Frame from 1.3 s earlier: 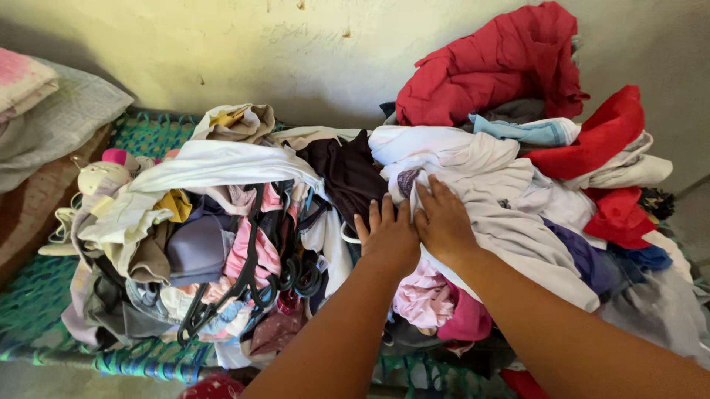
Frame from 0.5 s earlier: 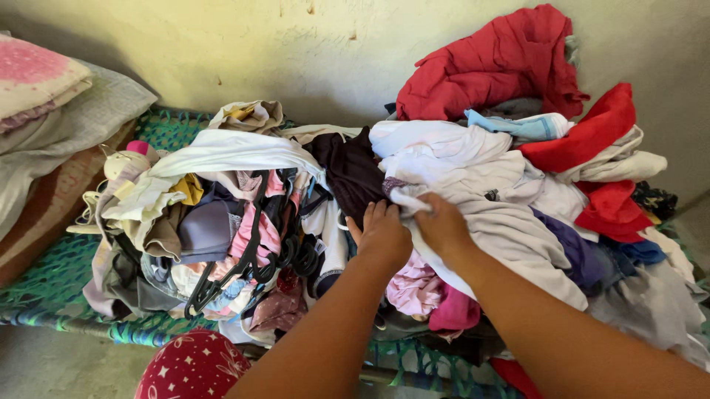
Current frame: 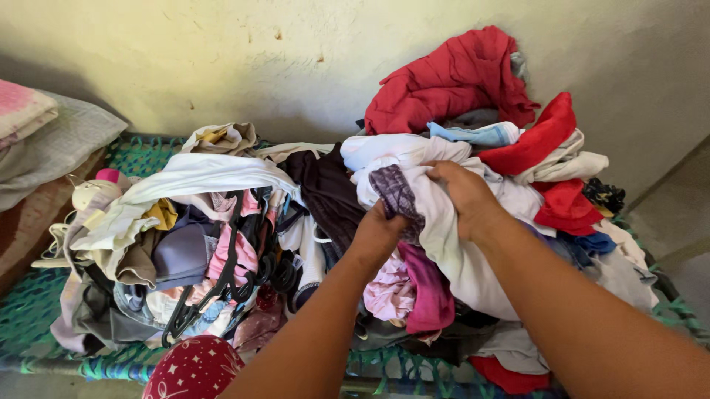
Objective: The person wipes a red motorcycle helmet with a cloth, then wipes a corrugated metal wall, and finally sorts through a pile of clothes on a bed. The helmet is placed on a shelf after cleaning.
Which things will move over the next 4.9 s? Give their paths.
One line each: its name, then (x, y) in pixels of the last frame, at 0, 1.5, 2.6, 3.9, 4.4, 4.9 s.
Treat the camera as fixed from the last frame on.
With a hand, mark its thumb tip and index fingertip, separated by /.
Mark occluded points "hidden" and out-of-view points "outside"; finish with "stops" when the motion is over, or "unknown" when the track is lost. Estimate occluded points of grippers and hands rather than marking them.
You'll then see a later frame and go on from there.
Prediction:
purple patterned shorts with white lining: (439, 224) (458, 193) (380, 170) (422, 196) (422, 229) (404, 223)
left hand: (406, 216)/(410, 198) (416, 229)/(400, 181) (332, 157)/(361, 156) (469, 198)/(481, 205) (404, 174)/(418, 177) (375, 207)/(326, 199)
right hand: (432, 170)/(416, 166) (487, 109)/(452, 111) (411, 159)/(397, 139) (436, 148)/(417, 141) (417, 177)/(394, 176) (451, 149)/(438, 136)

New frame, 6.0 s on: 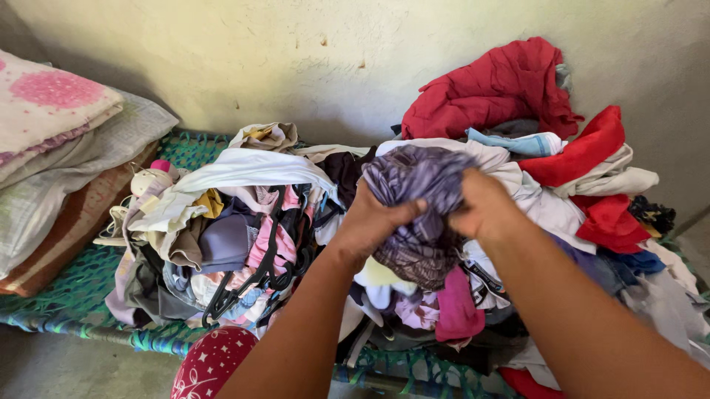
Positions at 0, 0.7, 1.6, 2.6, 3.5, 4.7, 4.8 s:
purple patterned shorts with white lining: (419, 222) (420, 227) (421, 229) (445, 216) (490, 209) (444, 229) (445, 233)
left hand: (417, 205)/(387, 173) (351, 193)/(391, 189) (380, 195)/(411, 214) (397, 207)/(409, 211) (469, 249)/(424, 225) (392, 184)/(393, 184) (392, 181)/(391, 185)
right hand: (444, 167)/(426, 165) (475, 159)/(473, 150) (398, 227)/(392, 239) (437, 206)/(436, 197) (518, 143)/(497, 135) (447, 244)/(457, 213) (462, 231)/(466, 211)

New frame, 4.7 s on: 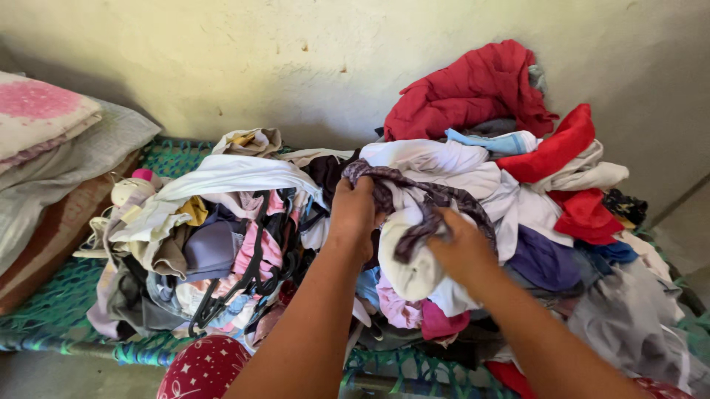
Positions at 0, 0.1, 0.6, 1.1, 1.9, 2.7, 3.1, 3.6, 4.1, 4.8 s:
purple patterned shorts with white lining: (419, 222) (420, 226) (413, 219) (430, 232) (398, 230) (402, 196) (410, 199) (395, 210) (408, 214) (399, 210)
left hand: (366, 180)/(368, 179) (366, 177)/(366, 181) (390, 159)/(393, 154) (454, 209)/(468, 158) (336, 219)/(305, 161) (351, 212)/(315, 201) (346, 197)/(337, 193) (327, 146)/(327, 148) (362, 250)/(349, 216) (347, 186)/(352, 203)
right hand: (423, 237)/(432, 206) (437, 223)/(441, 204) (397, 226)/(380, 215) (391, 209)/(386, 191) (476, 247)/(467, 249) (477, 202)/(486, 180) (437, 210)/(432, 214) (450, 137)/(448, 128) (398, 268)/(421, 211) (446, 192)/(454, 191)

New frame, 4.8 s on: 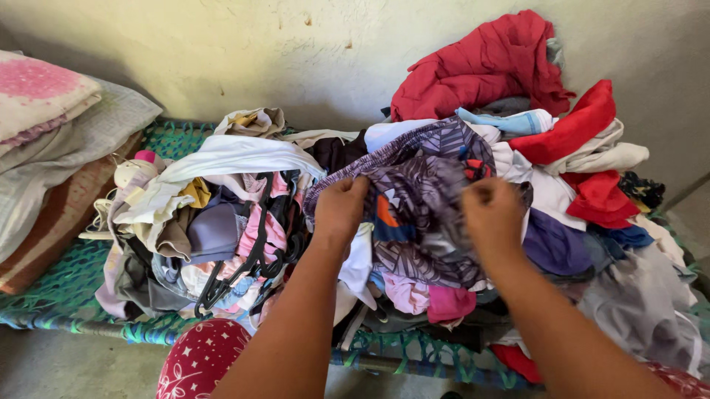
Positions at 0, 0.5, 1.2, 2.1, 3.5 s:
purple patterned shorts with white lining: (416, 205) (430, 201) (435, 218) (435, 216) (450, 213)
left hand: (364, 180)/(369, 197) (371, 207)/(351, 200) (377, 173)/(387, 171) (416, 180)/(426, 104) (394, 200)/(392, 186)
right hand: (465, 188)/(473, 187) (474, 171)/(457, 176) (454, 189)/(459, 200) (412, 187)/(392, 188) (492, 135)/(497, 126)

